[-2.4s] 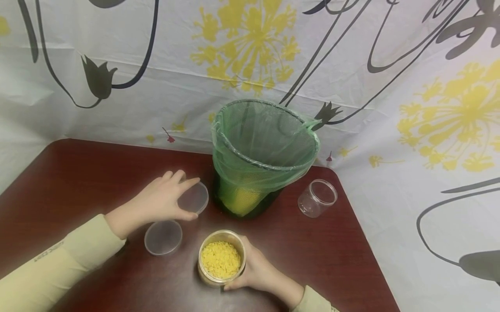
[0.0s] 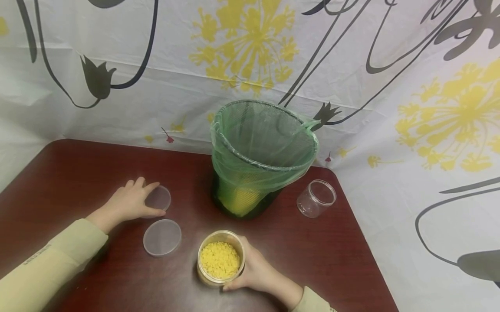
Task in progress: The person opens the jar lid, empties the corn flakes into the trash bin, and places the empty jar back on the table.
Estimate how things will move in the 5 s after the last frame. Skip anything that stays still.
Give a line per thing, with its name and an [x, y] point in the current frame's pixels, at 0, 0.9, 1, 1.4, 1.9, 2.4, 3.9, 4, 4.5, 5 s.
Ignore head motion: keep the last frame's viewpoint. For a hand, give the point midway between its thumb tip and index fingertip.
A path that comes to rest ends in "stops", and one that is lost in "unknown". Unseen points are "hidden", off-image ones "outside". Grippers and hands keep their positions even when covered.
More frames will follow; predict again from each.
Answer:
wide clear plastic jar: [220, 258] [221, 259] [221, 259] [223, 260] [229, 261] [234, 261] [274, 229] [278, 228] [296, 219] [315, 202]
left hand: [166, 199] [165, 201] [165, 201] [163, 201] [170, 187] [189, 162] [224, 118] stops
right hand: [229, 262] [228, 262] [228, 262] [230, 263] [236, 264] [243, 264] [281, 235] [285, 234] [301, 227] [320, 211]

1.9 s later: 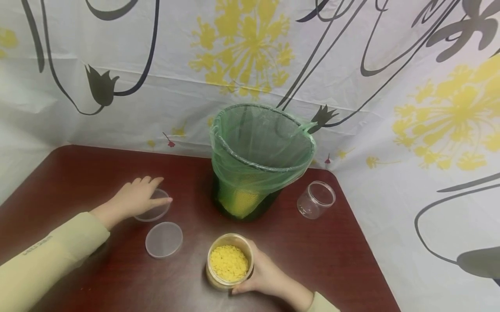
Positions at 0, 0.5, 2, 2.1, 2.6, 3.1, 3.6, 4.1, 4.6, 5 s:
wide clear plastic jar: [230, 262] [234, 262] [273, 229] [277, 227] [294, 218] [312, 201] [328, 173] [339, 145] [334, 126] [335, 112]
left hand: [171, 190] [189, 165] [223, 122] stops
right hand: [237, 265] [244, 265] [280, 235] [284, 234] [299, 226] [317, 209] [334, 181] [345, 151] [341, 134] [344, 117]

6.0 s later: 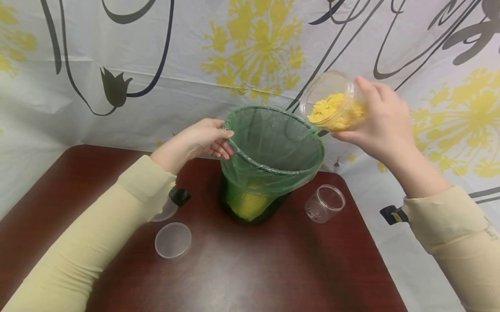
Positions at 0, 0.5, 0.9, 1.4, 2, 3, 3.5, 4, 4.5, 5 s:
right hand: [350, 107] [348, 105] [347, 101] stops

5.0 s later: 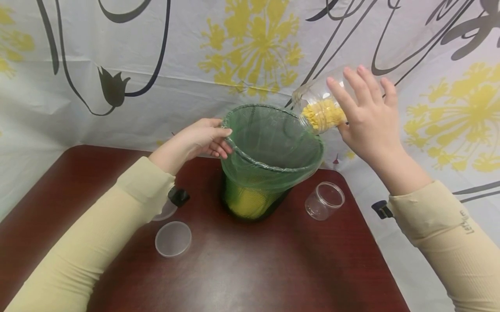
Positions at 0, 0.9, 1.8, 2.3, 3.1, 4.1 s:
wide clear plastic jar: [324, 101] [322, 102] [319, 101] [315, 105] [309, 109] [312, 123]
right hand: [342, 99] [341, 98] [339, 98] [330, 102] [322, 106] [320, 123]

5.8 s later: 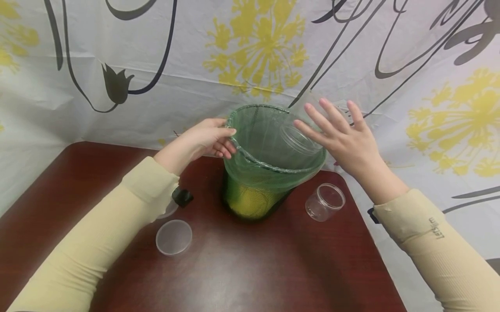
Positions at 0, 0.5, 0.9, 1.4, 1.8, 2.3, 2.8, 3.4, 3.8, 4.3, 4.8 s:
wide clear plastic jar: [311, 122] [317, 125] [316, 124] [317, 121] [327, 119] [348, 125] [366, 129] [384, 143] [385, 158] [381, 175] [372, 190]
right hand: [323, 120] [328, 125] [327, 125] [328, 120] [344, 117] [363, 123] [379, 131] [391, 147] [392, 162] [385, 178] [378, 192]

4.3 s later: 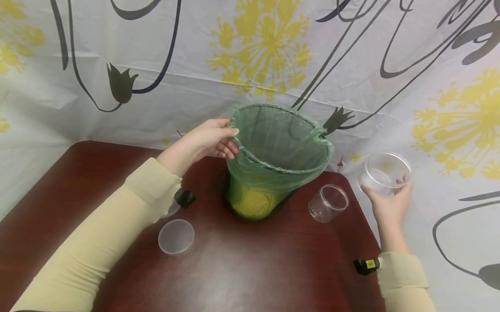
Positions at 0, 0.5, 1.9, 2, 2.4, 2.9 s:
wide clear plastic jar: [385, 176] [376, 191] [359, 213] stops
right hand: [389, 179] [382, 193] [365, 216] stops

